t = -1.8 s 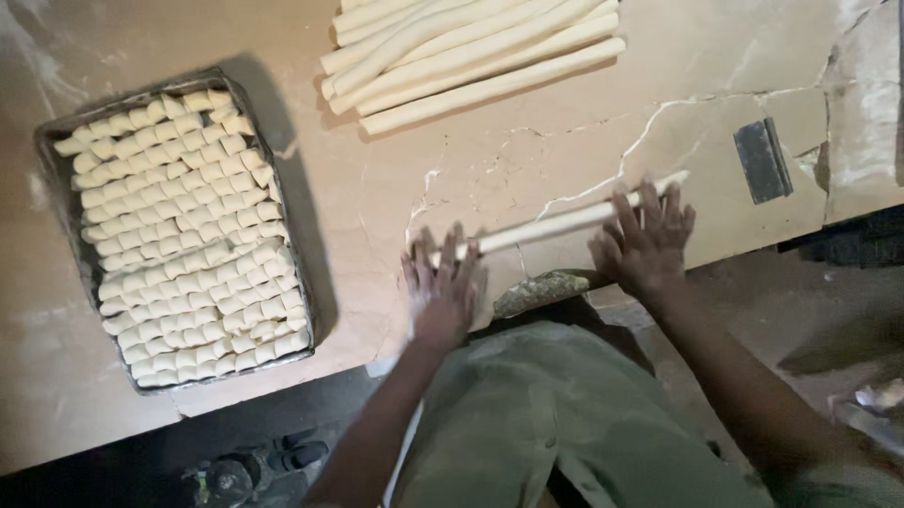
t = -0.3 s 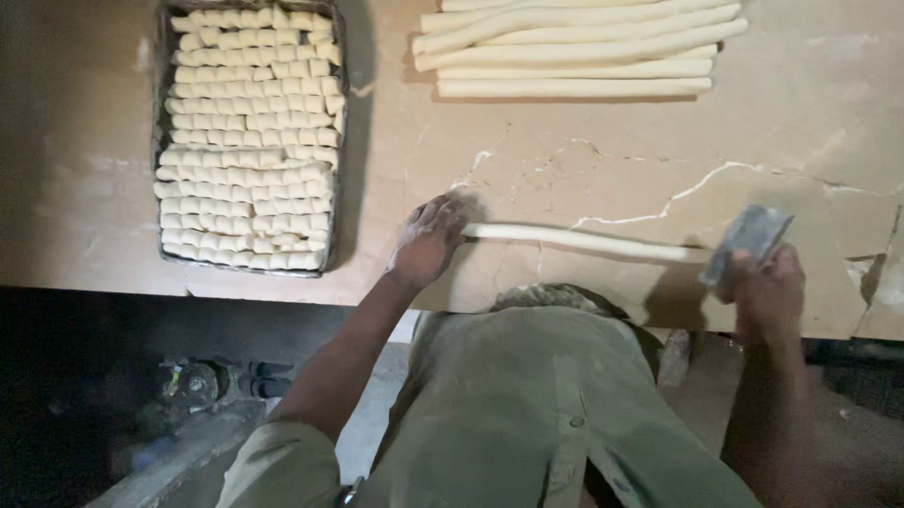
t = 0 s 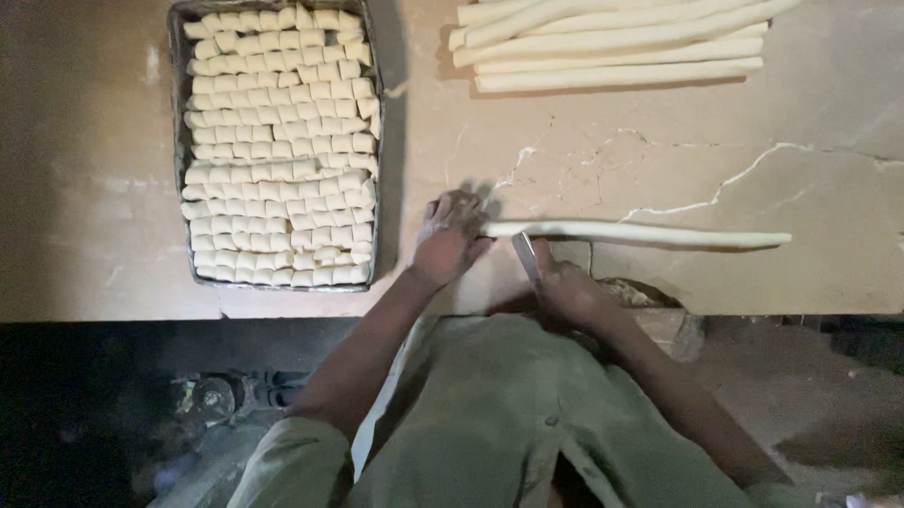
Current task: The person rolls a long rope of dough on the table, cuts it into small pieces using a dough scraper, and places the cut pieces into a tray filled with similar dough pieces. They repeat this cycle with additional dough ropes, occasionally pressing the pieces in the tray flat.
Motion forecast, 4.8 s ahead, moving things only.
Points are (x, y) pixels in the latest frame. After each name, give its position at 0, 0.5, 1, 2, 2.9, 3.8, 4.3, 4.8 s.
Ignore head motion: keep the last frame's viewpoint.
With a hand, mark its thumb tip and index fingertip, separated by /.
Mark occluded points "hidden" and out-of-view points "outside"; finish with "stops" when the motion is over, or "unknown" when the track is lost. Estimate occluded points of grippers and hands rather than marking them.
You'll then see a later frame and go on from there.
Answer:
metal dough scraper: (527, 260) (519, 226) (556, 230) (675, 246) (713, 252) (784, 261) stops
long dough rope: (614, 231) (614, 238) (617, 241) (607, 242) (593, 238) (590, 240) (581, 235) (459, 183)
left hand: (490, 249)/(486, 220) (503, 248)/(501, 223) (532, 249)/(531, 218) (613, 256)/(613, 218) (682, 264)/(678, 231) (720, 275)/(721, 236) (525, 251)/(517, 213) (438, 188)/(444, 158)
right hand: (543, 292)/(539, 246) (539, 255)/(553, 207) (569, 261)/(587, 211) (660, 261)/(684, 223) (718, 272)/(740, 238) (745, 274)/(760, 245) (598, 259)/(599, 226) (477, 206)/(481, 183)

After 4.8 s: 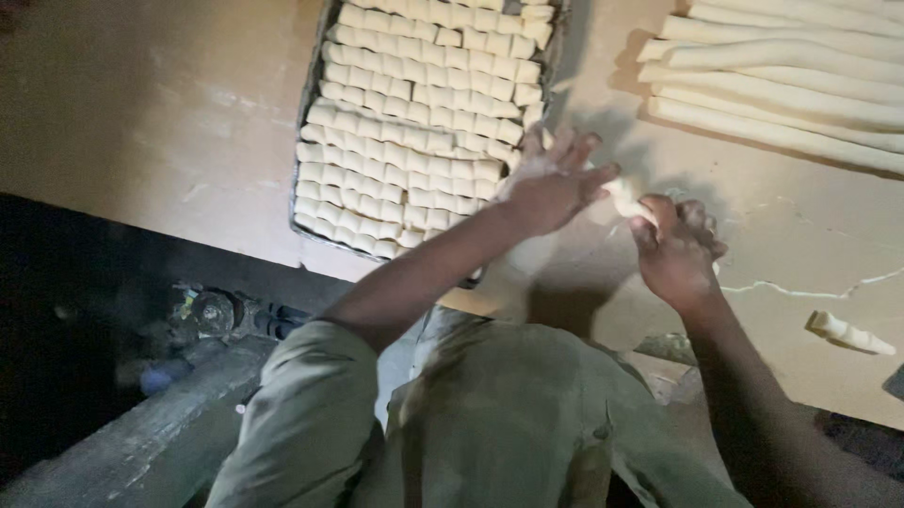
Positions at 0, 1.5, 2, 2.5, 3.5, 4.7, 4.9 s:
long dough rope: (784, 143) (784, 143) (784, 143) (784, 143) (701, 297) (715, 238) (707, 271)
short strip of cut dough: (850, 333) outside (739, 276) hidden hidden hidden hidden
left hand: (604, 198)/(619, 167) (812, 364)/(858, 334) (681, 263)/(706, 231) (505, 192)/(506, 146) (660, 352)/(662, 306) (691, 203)/(710, 151) (649, 261)/(688, 225)
right hand: (635, 227)/(645, 203) (846, 362)/(884, 348) (730, 292)/(753, 268) (708, 226)/(737, 201) (780, 366)/(809, 340) (764, 202)/(815, 169) (782, 271)/(820, 239)

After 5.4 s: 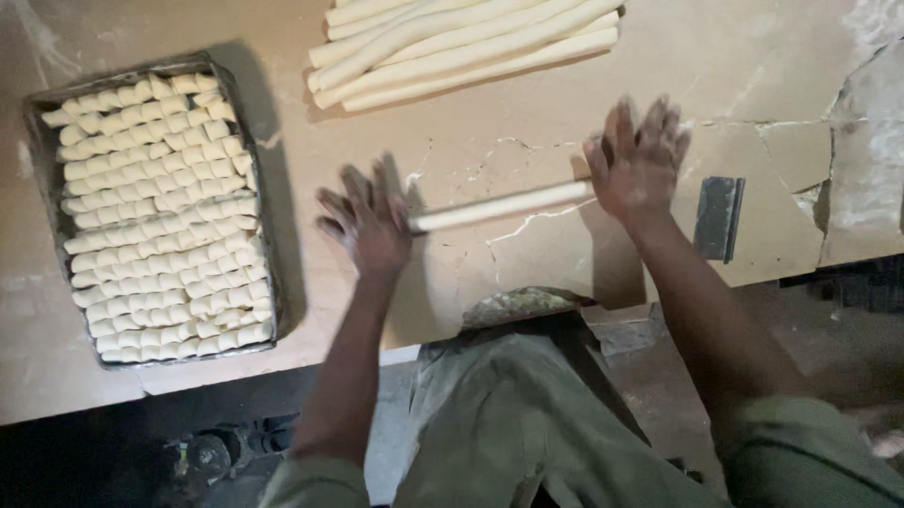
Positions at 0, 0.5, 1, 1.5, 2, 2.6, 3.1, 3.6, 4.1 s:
metal dough scraper: (719, 219) (719, 219) (721, 177) (412, 290) (400, 256) (463, 239) (503, 238) (542, 241) (583, 237)
long dough rope: (501, 207) (494, 260) (504, 244) (499, 244) (495, 244) (513, 238) (502, 239) (508, 237) (495, 239)
left hand: (398, 200)/(377, 165) (419, 308)/(391, 270) (493, 266)/(489, 232) (373, 280)/(364, 251) (397, 276)/(390, 247) (441, 265)/(434, 233) (476, 260)/(475, 227) (519, 255)/(514, 224) (559, 251)/(553, 222)
right hand: (589, 144)/(624, 97) (595, 286)/(607, 236) (702, 192)/(745, 180) (439, 311)/(424, 257) (434, 282)/(432, 228) (482, 264)/(489, 214) (521, 266)/(530, 216) (553, 256)/(565, 216) (585, 271)/(606, 222)

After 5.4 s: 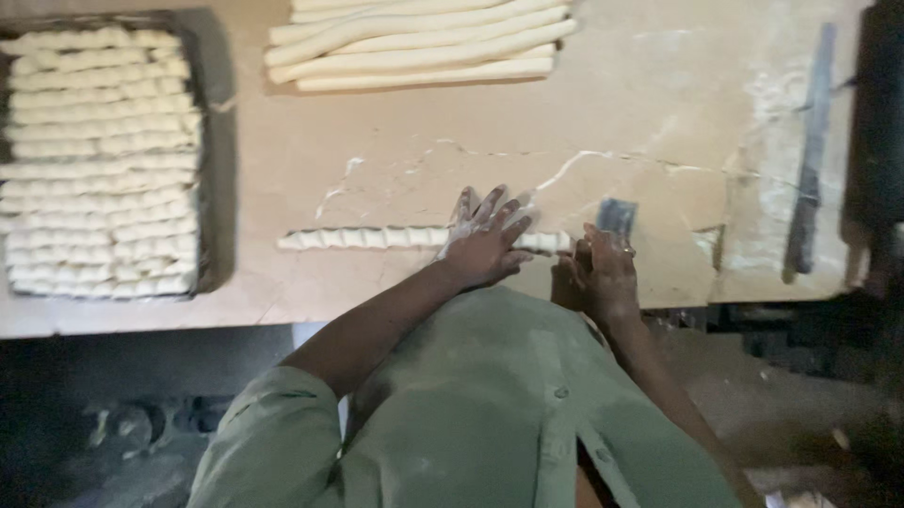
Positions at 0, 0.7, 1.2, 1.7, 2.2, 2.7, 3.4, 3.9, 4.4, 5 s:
long dough rope: (431, 238) (422, 233) (162, 141) (162, 152) hidden hidden hidden hidden hidden hidden
long dough rope: (425, 76) (425, 76) (425, 76) (425, 76) (425, 76) (425, 76) (425, 76) (425, 76) (436, 136) (447, 221)
short strip of cut dough: hidden hidden (521, 243) (521, 243) (521, 243) (548, 245) (90, 116) hidden hidden hidden
left hand: (529, 262)/(528, 219) (377, 245)/(378, 212) (160, 166)/(162, 137) (169, 167)/(150, 129) (272, 208)/(264, 156) (551, 263)/(562, 232) (143, 129)/(135, 102) (87, 126)/(88, 114) (438, 102)/(448, 55) (442, 230)/(427, 190)
right hand: (568, 265)/(585, 233) (418, 247)/(419, 215) (199, 163)/(195, 131) (208, 186)/(200, 147) (360, 266)/(353, 239) (554, 262)/(567, 233) (525, 195)/(559, 181) (458, 18)/outside (453, 187)/(468, 142) (441, 227)/(439, 186)

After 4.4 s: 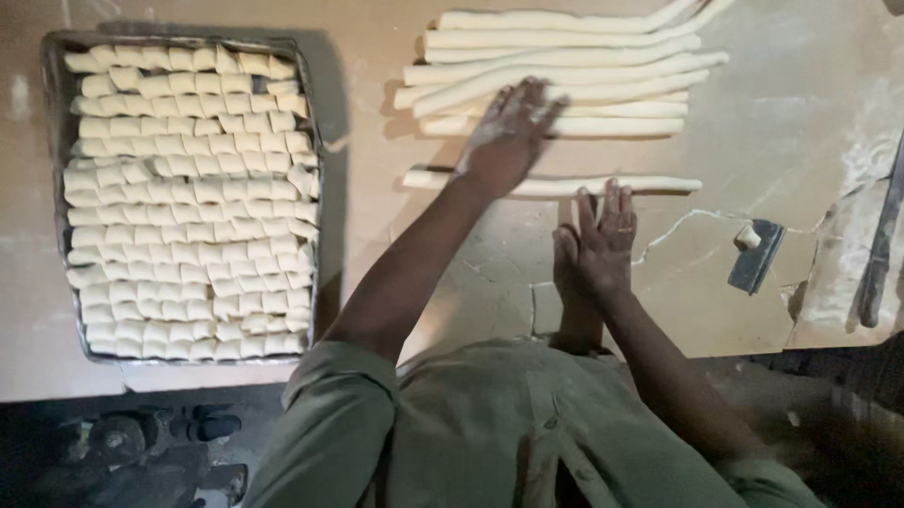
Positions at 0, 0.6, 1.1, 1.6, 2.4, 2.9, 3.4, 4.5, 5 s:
metal dough scraper: (756, 257) (756, 257) (756, 257) (756, 257) (756, 257) (756, 257) (758, 255) (469, 282) (514, 287)
long dough rope: (552, 185) (553, 269) (558, 286) (556, 232) (553, 228) (544, 310) (553, 284) (546, 299) (558, 294)
left hand: (552, 147)/(571, 101) (538, 273)/(527, 233) (528, 315)/(537, 277) (480, 188)/(479, 137) (407, 179)/(393, 134) (434, 348)/(405, 311) (477, 291)/(483, 264) (426, 295)/(428, 258) (457, 295)/(460, 264)
right hand: (558, 233)/(580, 190) (546, 274)/(546, 233) (590, 295)/(617, 261) (562, 166)/(598, 133) (638, 187)/(668, 155) (640, 333)/(668, 302) (741, 254)/(764, 239) (464, 302)/(476, 264) (504, 308)/(516, 267)

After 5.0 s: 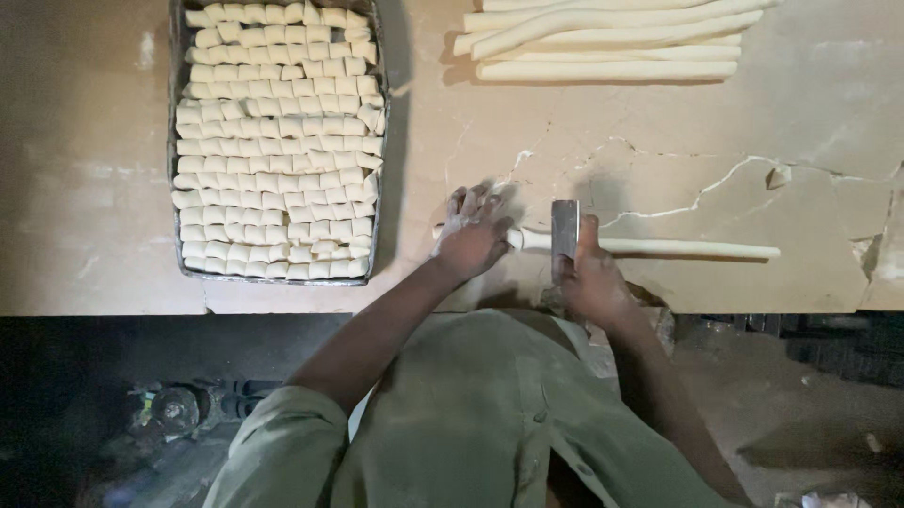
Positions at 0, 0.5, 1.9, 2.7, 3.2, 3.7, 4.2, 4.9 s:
metal dough scraper: (565, 237) (602, 245) (658, 251) (712, 255) (751, 261) (770, 248) (800, 228) (778, 251)
long dough rope: (610, 246) (603, 247) (594, 243) (586, 242) (588, 241) (590, 243) (582, 246) (582, 246)
small dough piece: (778, 176) (778, 176) (778, 176) (778, 176) (778, 176) (778, 176) (776, 168) (792, 194)
left hand: (507, 251)/(510, 222) (546, 255)/(551, 224) (607, 263)/(608, 223) (662, 266)/(654, 231) (689, 266)/(688, 238) (741, 265)/(738, 249) (745, 201)/(753, 190) (758, 223)/(760, 203)
right hand: (554, 261)/(567, 220) (592, 262)/(605, 229) (651, 264)/(669, 235) (705, 270)/(725, 242) (735, 278)/(760, 253) (779, 262)/(793, 269) (789, 216)/(790, 204) (757, 260)/(802, 265)

